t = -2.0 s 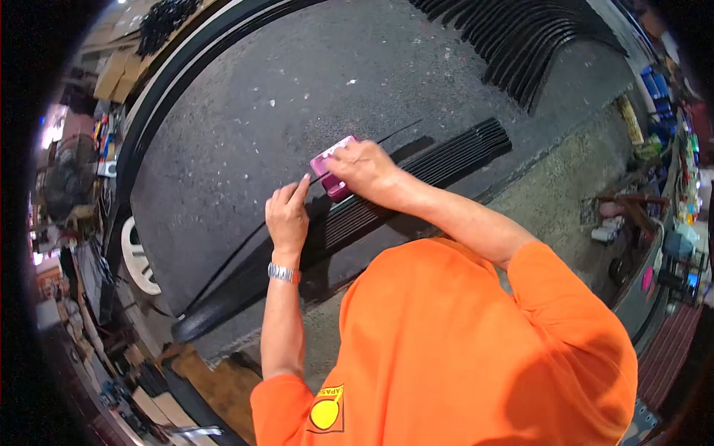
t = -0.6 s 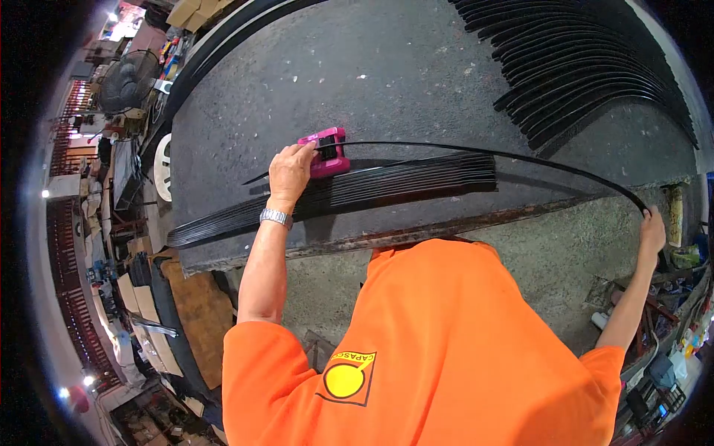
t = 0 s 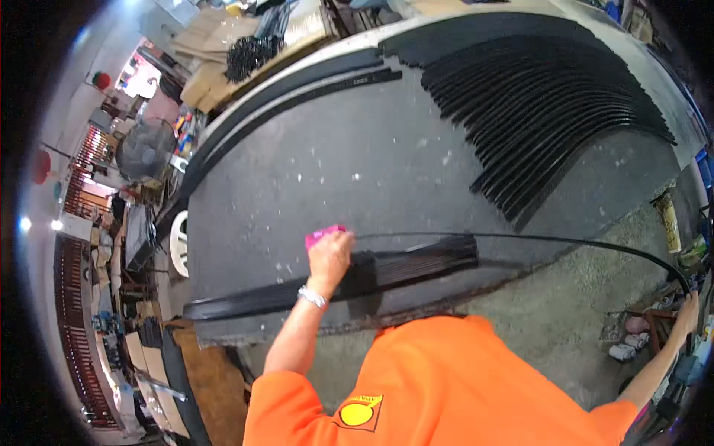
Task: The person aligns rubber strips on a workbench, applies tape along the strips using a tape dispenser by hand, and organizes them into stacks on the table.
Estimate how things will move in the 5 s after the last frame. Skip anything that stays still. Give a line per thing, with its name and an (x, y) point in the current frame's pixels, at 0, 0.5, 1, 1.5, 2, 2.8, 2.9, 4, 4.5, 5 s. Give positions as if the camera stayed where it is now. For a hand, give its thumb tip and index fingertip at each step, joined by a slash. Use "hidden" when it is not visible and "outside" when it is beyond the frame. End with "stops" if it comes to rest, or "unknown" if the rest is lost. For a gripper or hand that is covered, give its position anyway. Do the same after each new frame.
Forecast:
long black rubber strip: (535, 237) (496, 231) (237, 245) (225, 275) (257, 263) (351, 236) (377, 233) hidden (515, 264) (499, 255)
left hand: (347, 242)/(348, 240) (296, 232)/(299, 227) (125, 313)/(122, 316) (152, 328)/(149, 334) (158, 323)/(155, 329) (217, 289)/(214, 291) (228, 283)/(226, 285) unknown
right hand: (690, 294)/(694, 290) (683, 328)/(688, 323) (312, 251)/(310, 250) (266, 263)/(262, 261) (339, 245)/(334, 240) (537, 231)/(542, 226) (568, 239)/(573, 234) unknown

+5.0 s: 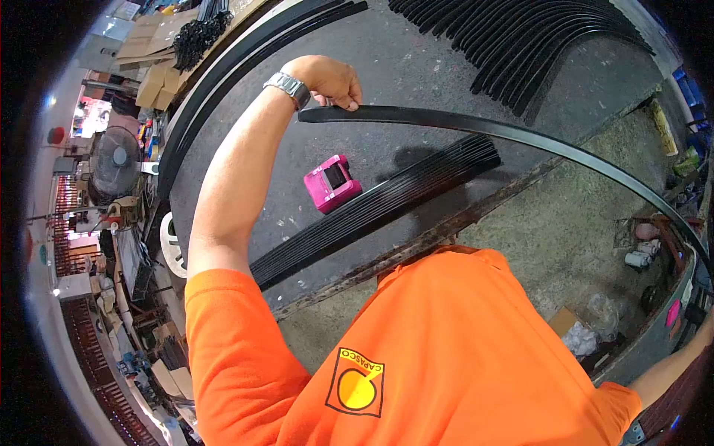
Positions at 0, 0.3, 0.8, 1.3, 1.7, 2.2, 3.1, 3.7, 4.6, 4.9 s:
long black rubber strip: (530, 137) (558, 138) (544, 116) (474, 105) (450, 111) (425, 105) (245, 175) (259, 158) (332, 141) (332, 141)
left hand: (350, 108)/(344, 109) (298, 86)/(285, 86) (190, 104)/(193, 97) (155, 159)/(155, 153) (138, 193)/(139, 185) (132, 223)/(133, 211) (154, 287)/(152, 286) (208, 290)/(209, 287) (223, 266)/(214, 277) (223, 267)/(213, 277)

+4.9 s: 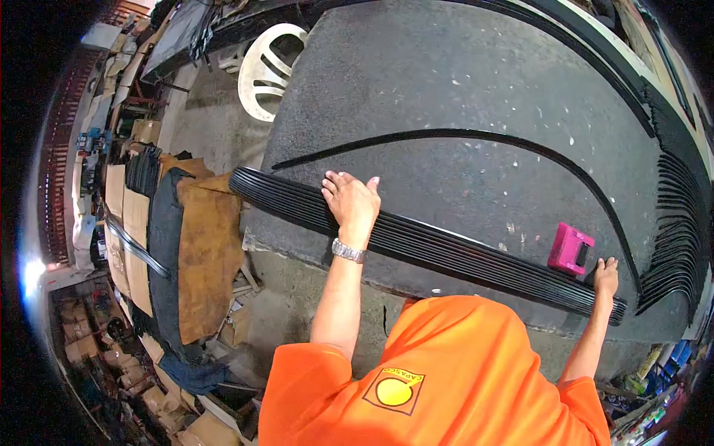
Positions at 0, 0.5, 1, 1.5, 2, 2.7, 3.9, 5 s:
long black rubber strip: (502, 137) (502, 137) (502, 137) (502, 137) (502, 137) (414, 110) (538, 159) (426, 139)
left hand: (373, 179)/(337, 174) (374, 180)/(339, 178) (367, 176)/(335, 175) (382, 182)/(351, 185) (337, 195)/(334, 182) (296, 167)/(293, 161) (299, 218)/(294, 210) (296, 217)/(291, 212)
right hand: (601, 260)/(612, 258) (600, 265)/(609, 258) (599, 271)/(608, 262) (607, 272)/(615, 259) (448, 224)/(453, 204) (444, 225)/(450, 202) (580, 281)/(587, 262) (326, 226)/(326, 188)

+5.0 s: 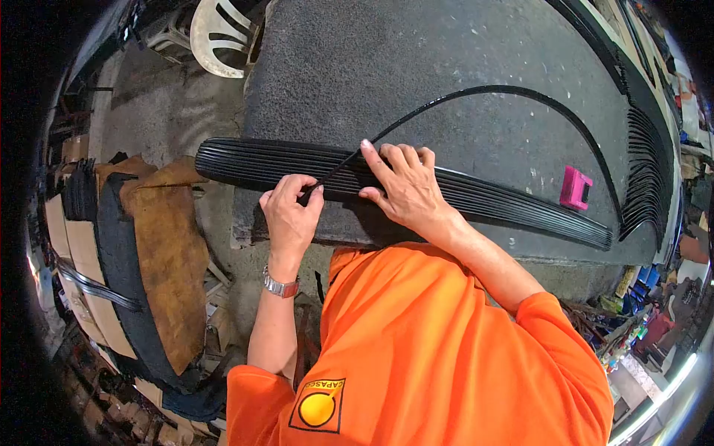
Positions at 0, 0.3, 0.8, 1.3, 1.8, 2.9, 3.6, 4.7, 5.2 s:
long black rubber strip: (513, 90) (516, 90) (516, 90) (516, 90) (518, 90) (539, 94) stops
thin-framed eyeglasses: hidden hidden hidden hidden hidden hidden (529, 280) (311, 103) (319, 110)
left hand: (319, 189)/(310, 184) (320, 190)/(311, 185) (318, 190)/(311, 186) (318, 190)/(311, 186) (319, 191)/(312, 186) (103, 393)/(119, 350) (479, 247)/(481, 233) (250, 122)/(244, 112) (259, 129)/(249, 114)
right hand: (366, 193)/(367, 144) (362, 200)/(358, 153) (357, 212)/(347, 168) (368, 198)/(364, 157) (368, 197)/(363, 160) (680, 312)/(692, 218) (615, 184)/(617, 168) (560, 330)/(552, 314) (528, 185)/(522, 162)

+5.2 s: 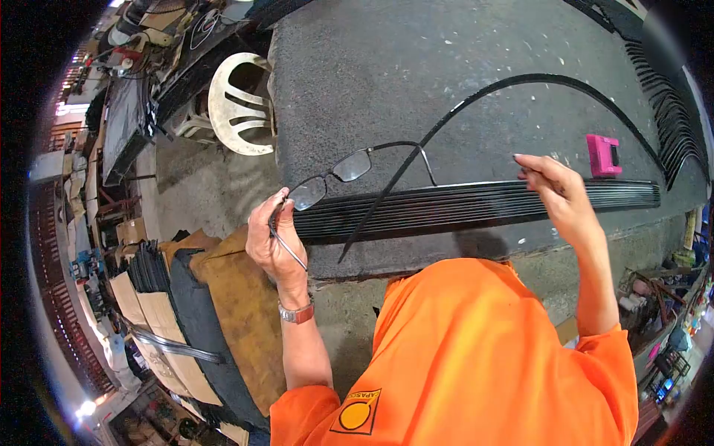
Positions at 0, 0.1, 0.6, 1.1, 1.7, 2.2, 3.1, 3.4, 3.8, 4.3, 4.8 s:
long black rubber strip: (519, 79) (519, 79) (519, 79) (519, 79) (519, 79) (519, 79) (519, 79) (519, 79) (502, 83) stops
thin-framed eyeglasses: (329, 176) (331, 175) (366, 185) (473, 264) (619, 361) (645, 359) (700, 293) hidden hidden hidden hidden
left hand: (289, 203)/(278, 195) (290, 202)/(281, 195) (316, 204)/(311, 198) (362, 295)/(333, 266) (258, 430)/(261, 432) (266, 400)/(272, 417) (190, 408)/(172, 408) (367, 217)/(338, 180) (360, 219)/(353, 198) (360, 219)/(355, 209) (362, 220)/(358, 213)
right hand: (531, 178)/(518, 158) (524, 174)/(508, 157) (515, 171)/(516, 133) (585, 248)/(621, 128) (660, 379)/(693, 335) unknown

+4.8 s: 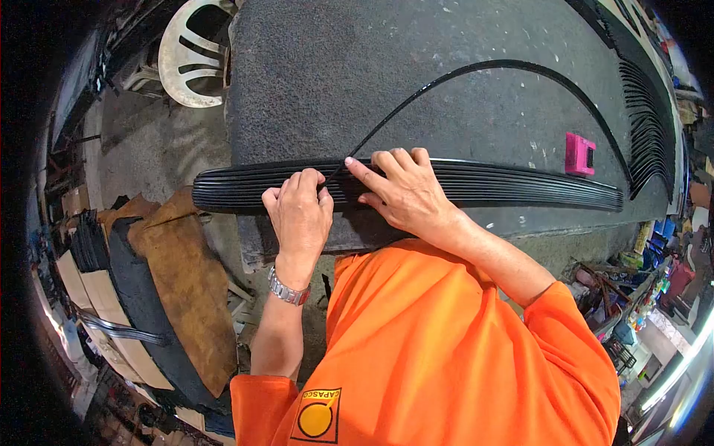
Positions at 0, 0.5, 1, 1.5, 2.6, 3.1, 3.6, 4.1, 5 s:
long black rubber strip: (493, 64) (494, 64) (495, 63) (494, 64) (513, 61) (517, 66) (528, 79) (549, 91) outside
left hand: (322, 190)/(319, 181) (323, 191)/(319, 182) (324, 192)/(321, 183) (323, 193)/(323, 186) (277, 124)/(274, 113) (319, 100)/(319, 63) (367, 70)/(367, 49) (422, 70)/(408, 53) outside
right hand: (366, 199)/(353, 161) (360, 204)/(352, 157) (369, 198)/(359, 157) (369, 201)/(357, 164) (485, 134)/(495, 120) (554, 153)/(558, 147) (624, 164)/(636, 151) (618, 152)/(623, 134) (598, 34)/(596, 20)

